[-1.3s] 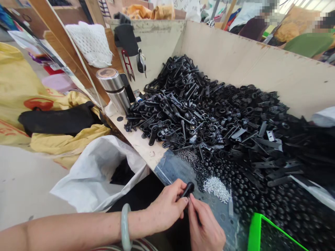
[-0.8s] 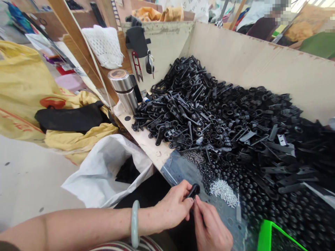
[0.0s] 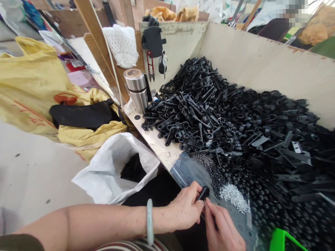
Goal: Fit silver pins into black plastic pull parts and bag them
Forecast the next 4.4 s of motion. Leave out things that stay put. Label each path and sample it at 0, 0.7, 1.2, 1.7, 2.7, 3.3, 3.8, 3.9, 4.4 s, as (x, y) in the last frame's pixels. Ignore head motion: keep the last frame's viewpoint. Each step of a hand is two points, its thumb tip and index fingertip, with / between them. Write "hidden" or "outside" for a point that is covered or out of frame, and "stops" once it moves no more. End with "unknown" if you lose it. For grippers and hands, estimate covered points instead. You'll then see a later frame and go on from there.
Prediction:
left hand: (203, 205)/(205, 200) (199, 205)/(204, 200) (199, 208)/(203, 198) (200, 214)/(203, 201) (202, 203)/(204, 199) (201, 205)/(204, 199) (201, 205)/(204, 198) (202, 206)/(204, 198) (207, 206)/(206, 198)
right hand: (208, 210)/(206, 201) (209, 209)/(206, 202) (208, 207)/(204, 203) (209, 226)/(200, 198) (207, 214)/(204, 202) (206, 210)/(205, 202) (208, 207)/(205, 200) stops

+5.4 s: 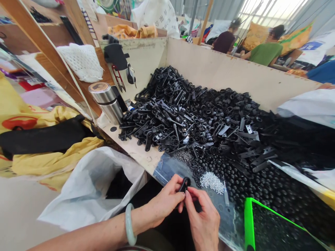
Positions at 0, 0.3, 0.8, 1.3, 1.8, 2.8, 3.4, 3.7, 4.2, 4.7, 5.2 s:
black plastic pull body with ring end: (184, 186) (186, 183) (190, 174) (184, 167) (176, 167) (174, 173) (175, 176) (174, 182) (175, 182) (170, 172) (175, 168)
left hand: (186, 197)/(186, 190) (187, 193)/(188, 187) (189, 179)/(194, 177) (184, 172)/(187, 166) (186, 171)/(183, 171) (186, 177)/(183, 183) (184, 184)/(182, 189) (181, 193)/(178, 194) (182, 192)/(180, 191) (181, 178)/(177, 181) (185, 171)/(182, 177)
right hand: (189, 193)/(187, 190) (189, 192)/(188, 189) (194, 181)/(191, 179) (203, 180)/(199, 176) (195, 172)/(191, 175) (187, 185)/(185, 184) (186, 177)/(182, 174) (183, 180)/(174, 177) (183, 180)/(175, 177) (202, 180)/(200, 177) (194, 178)/(191, 176)

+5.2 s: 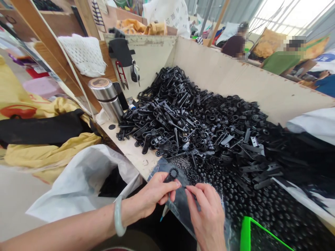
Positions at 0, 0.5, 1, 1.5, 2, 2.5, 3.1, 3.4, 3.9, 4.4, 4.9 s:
black plastic pull body with ring end: (171, 177) (172, 182) (176, 186) (175, 185) (174, 190) (175, 200) (175, 198) stops
left hand: (181, 183)/(177, 188) (184, 187)/(181, 192) (184, 197)/(182, 198) (187, 191)/(182, 194) (184, 196)/(183, 199) (180, 213)/(182, 202) (173, 216)/(175, 206) (173, 215)/(175, 208) stops
right hand: (189, 191)/(187, 188) (189, 196)/(187, 192) (190, 203)/(186, 197) (190, 198)/(189, 192) (189, 200)/(189, 193) (185, 210)/(184, 203) (180, 210)/(177, 202) (181, 211)/(177, 203) (179, 210)/(178, 202) (178, 209)/(177, 201) (180, 207)/(178, 199)

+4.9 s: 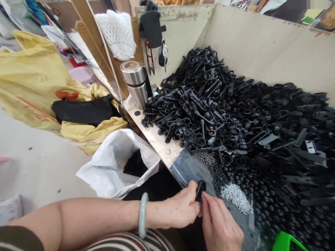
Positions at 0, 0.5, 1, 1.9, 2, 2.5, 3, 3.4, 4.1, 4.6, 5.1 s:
black plastic pull body with ring end: (199, 191) (197, 191) (200, 192) (203, 180) (203, 181) (202, 181) (196, 174) (211, 190) (209, 194) (202, 185) (200, 198)
flat black plastic cover plate: hidden hidden hidden hidden hidden hidden hidden (213, 199) (209, 202) (202, 192) (200, 197)
left hand: (198, 208)/(198, 202) (195, 211)/(199, 198) (198, 209)/(201, 198) (204, 189)/(205, 185) (206, 192)/(207, 187) (202, 189)/(204, 189) (199, 172)/(207, 173) (217, 185)/(220, 193) (220, 192)/(217, 193) (209, 185)/(214, 181) (197, 193)/(202, 196)
right hand: (206, 203)/(203, 194) (207, 209)/(198, 193) (209, 221)/(203, 193) (212, 184)/(216, 169) (209, 184)/(214, 170) (207, 185)/(213, 167) (237, 158)/(238, 146) (217, 211)/(217, 200) (210, 224)/(213, 203) (200, 199)/(202, 185) (210, 208)/(205, 199)

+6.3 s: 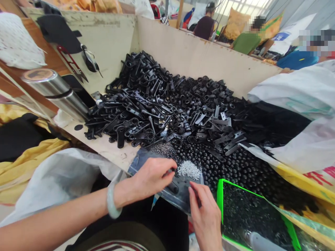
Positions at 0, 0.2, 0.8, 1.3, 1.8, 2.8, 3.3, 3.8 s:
black plastic pull body with ring end: (172, 185) (169, 192) (177, 191) (176, 191) (175, 191) (177, 194) stops
flat black plastic cover plate: (172, 185) (169, 192) hidden hidden hidden hidden hidden hidden
left hand: (172, 171)/(176, 171) (173, 192)/(178, 190) (175, 192)/(181, 190) (178, 194)/(182, 191) (177, 193)/(180, 190) (177, 192)/(180, 190) (177, 193)/(180, 190) (177, 193)/(179, 193)
right hand: (193, 191)/(190, 184) (189, 182)/(186, 180) (184, 176)/(181, 176) (185, 176)/(182, 178) (186, 179)/(184, 179) (182, 197)/(180, 195) (198, 227)/(201, 211) unknown

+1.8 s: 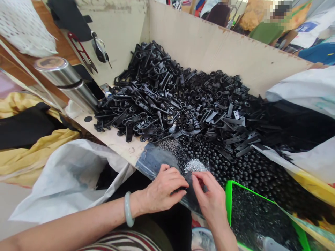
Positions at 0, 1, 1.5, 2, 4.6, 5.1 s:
left hand: (185, 191)/(188, 188) (185, 189)/(188, 188) (185, 190)/(188, 188) (186, 191)/(187, 191) (105, 172)/(112, 166) (170, 156)/(170, 159)
right hand: (195, 177)/(192, 178) (190, 195)/(187, 193) (207, 228)/(209, 211) unknown

